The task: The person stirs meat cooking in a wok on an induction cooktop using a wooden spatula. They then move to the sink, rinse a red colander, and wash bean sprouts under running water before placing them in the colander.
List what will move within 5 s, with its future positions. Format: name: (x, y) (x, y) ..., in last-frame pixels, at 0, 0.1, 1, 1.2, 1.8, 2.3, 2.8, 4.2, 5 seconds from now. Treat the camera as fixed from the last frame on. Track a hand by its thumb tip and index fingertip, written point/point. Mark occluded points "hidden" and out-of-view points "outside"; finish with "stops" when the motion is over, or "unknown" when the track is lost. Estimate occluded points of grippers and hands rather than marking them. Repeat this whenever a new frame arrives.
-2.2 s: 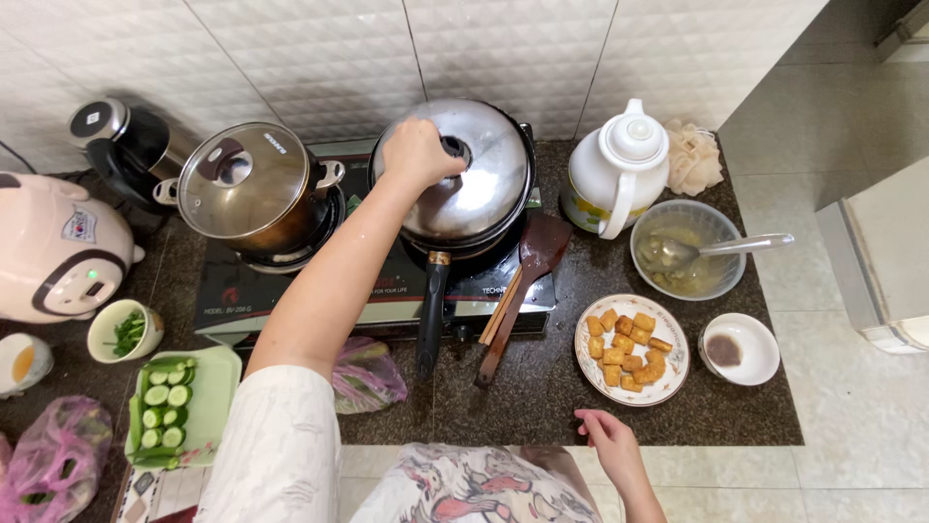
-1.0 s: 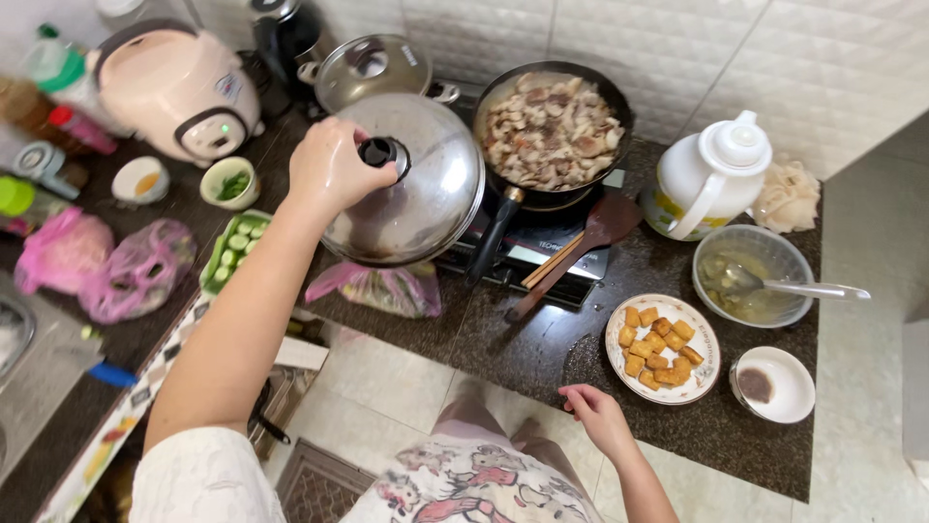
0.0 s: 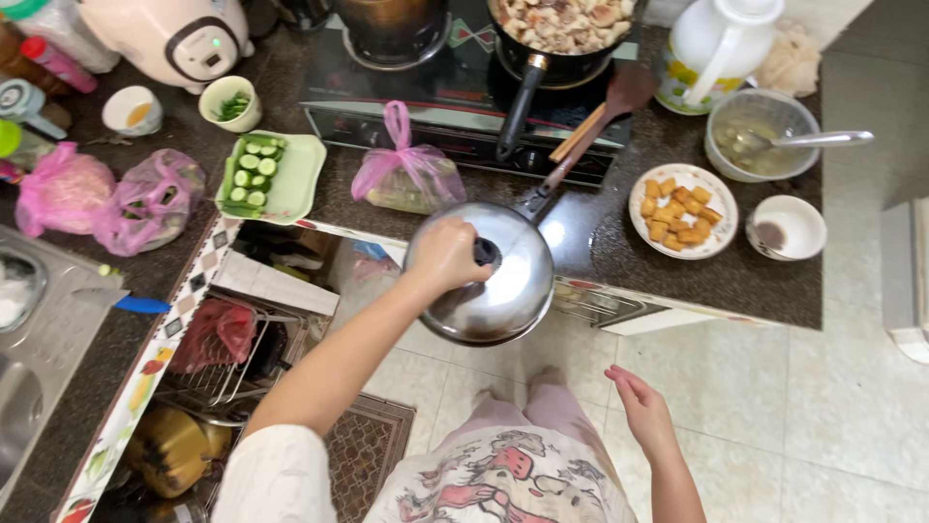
steel pan lid with black knob: (480, 272) (505, 269) (562, 231) (554, 237) stops
dark wooden spatula: (598, 122) (598, 122) (598, 122) (598, 122) (598, 122) (639, 82) (678, 48) (603, 40) outside
left hand: (485, 270)/(466, 246) (512, 266)/(493, 243) (571, 227)/(554, 203) (506, 213)/(499, 205) (553, 201)/(585, 161) (599, 113)/(636, 47) (482, 147)/(488, 154) (513, 105)/(527, 120) (509, 99)/(525, 116)
right hand: (619, 379)/(607, 373) (630, 390)/(619, 381) (659, 291)/(648, 286) (622, 228)/(616, 215) (575, 167)/(572, 165) (589, 152)/(589, 146) (686, 126)/(701, 102) (615, 44)/(623, 47) outside

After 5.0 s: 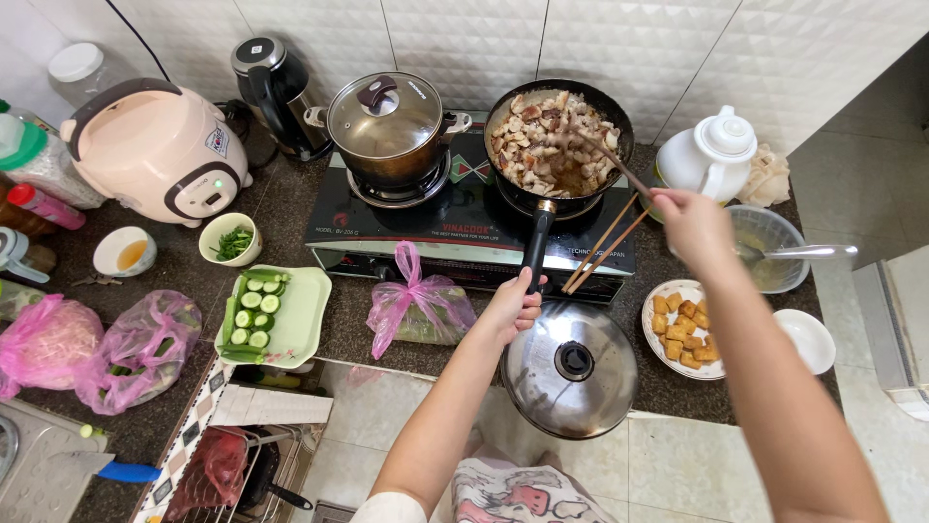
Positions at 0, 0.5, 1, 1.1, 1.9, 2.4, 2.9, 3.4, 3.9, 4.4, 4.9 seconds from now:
dark wooden spatula: (615, 163) (643, 191) (607, 201) (599, 202) (553, 176) (615, 194) (588, 198) (551, 189) (571, 164) (602, 209) (602, 180)
left hand: (528, 268)/(543, 281) (522, 271)/(538, 283) (513, 270)/(527, 286) (513, 271)/(525, 286) (512, 273)/(526, 287) (515, 273)/(531, 286) (505, 273)/(515, 284) (522, 275)/(528, 288) (528, 276)/(534, 289) (537, 261)/(549, 270) (543, 256)/(555, 271)
right hand: (654, 197)/(652, 191) (700, 197)/(698, 190) (662, 226)/(662, 218) (651, 230)/(652, 222) (593, 214)/(588, 214) (672, 222)/(676, 220) (652, 210)/(649, 201) (592, 216)/(594, 210) (615, 209)/(605, 207) (636, 238)/(635, 239) (622, 207)/(625, 211)

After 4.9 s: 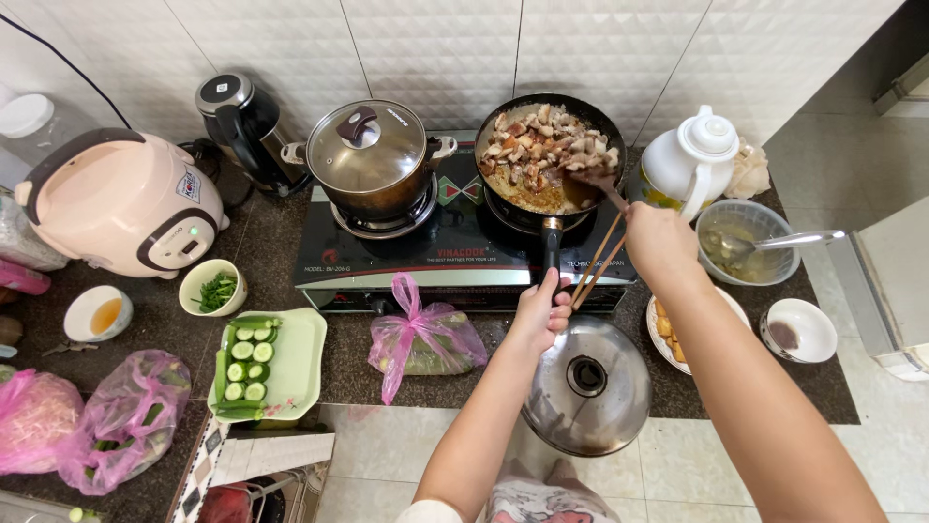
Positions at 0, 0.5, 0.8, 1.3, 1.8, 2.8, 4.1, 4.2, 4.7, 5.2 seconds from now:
dark wooden spatula: (601, 189) (597, 166) (588, 172) (616, 194) (583, 192) (578, 170) (567, 157) (575, 159) (566, 160) (547, 156)
left hand: (553, 270)/(565, 283) (552, 273)/(558, 288) (549, 272)/(558, 287) (548, 271)/(558, 287) (545, 271)/(554, 286) stops
right hand: (630, 214)/(630, 218) (616, 186)/(615, 184) (616, 194)/(612, 189) (675, 210)/(669, 206) (622, 213)/(619, 208) (634, 199)/(619, 195) (612, 163)/(600, 160) (619, 164)/(611, 164) (606, 176)/(601, 177) (575, 177)/(568, 175)

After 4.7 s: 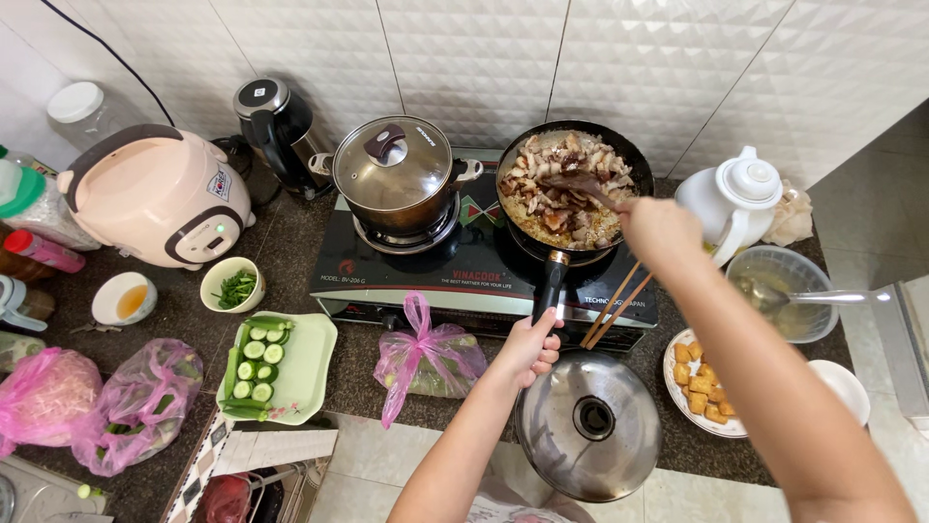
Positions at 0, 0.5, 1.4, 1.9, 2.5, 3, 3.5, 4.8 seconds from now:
dark wooden spatula: (588, 189) (568, 182) (590, 210) (568, 236) stops
pair of wooden chopsticks: (615, 307) (615, 307) (615, 307) (622, 292) (516, 266) (425, 244) (433, 224) (631, 301)
left hand: (552, 310)/(557, 326) (550, 310)/(555, 326) (545, 306)/(551, 323) (533, 318)/(551, 326) (463, 365)/(471, 354) (387, 367)/(401, 357) (342, 379)/(359, 371) (450, 367)/(456, 359)
right hand: (626, 214)/(621, 213) (593, 211)/(586, 207) (647, 239)/(643, 230) (624, 296)/(615, 278) (699, 288)/(700, 290) (464, 248)/(462, 237) (464, 221)/(466, 214) (613, 349)/(609, 325)

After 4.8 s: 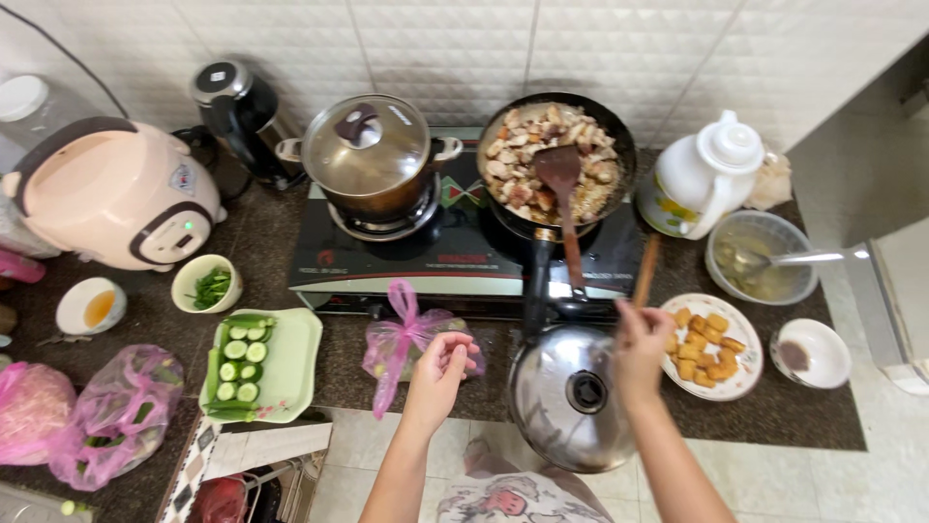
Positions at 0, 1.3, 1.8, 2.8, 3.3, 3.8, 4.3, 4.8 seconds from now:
dark wooden spatula: (565, 208) (627, 200) (621, 166) (603, 139) (567, 130) (560, 125) (574, 151) (542, 136)
black frying pan with meat: (556, 163) (567, 156) (574, 157) (560, 162) stops
left hand: (464, 349)/(468, 341) (539, 287)/(549, 295) (543, 280)/(554, 296) (533, 280)/(544, 295) stops
right hand: (626, 324)/(621, 300) (664, 250)/(661, 230) (645, 200)/(640, 190) (648, 159)/(643, 154) (605, 137)/(599, 139) (604, 142)/(602, 140) (611, 165)/(611, 159) (593, 146)/(590, 144)

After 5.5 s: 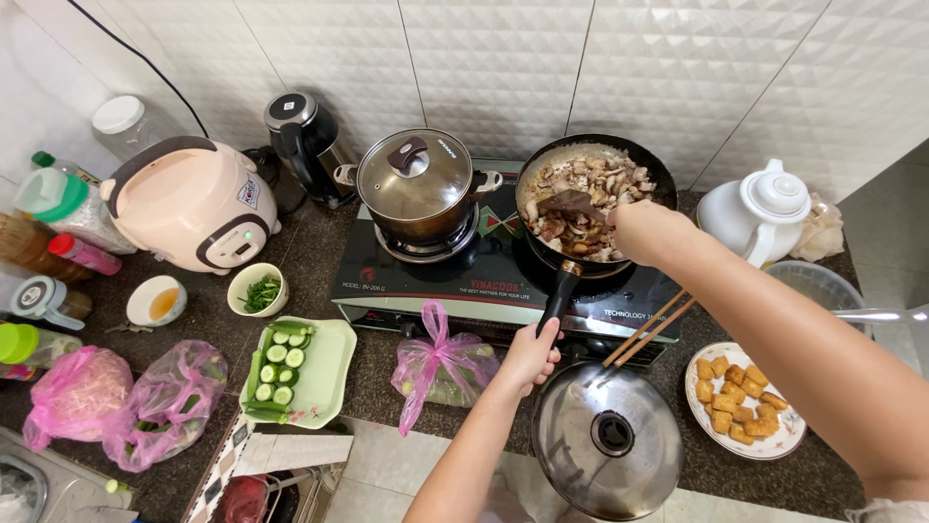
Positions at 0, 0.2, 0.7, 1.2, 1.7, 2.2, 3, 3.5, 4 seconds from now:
dark wooden spatula: (581, 208) (572, 204) (579, 182) (627, 165) (648, 192) (639, 201) (616, 208) (644, 210) (673, 235)
right hand: (625, 234)/(610, 222) (611, 235)/(607, 233) (611, 227)/(603, 215) (663, 191)/(657, 183) (696, 220)/(690, 222) (676, 239)/(662, 225) (648, 249)/(643, 231) (678, 250)/(672, 231) (721, 272)/(716, 259)

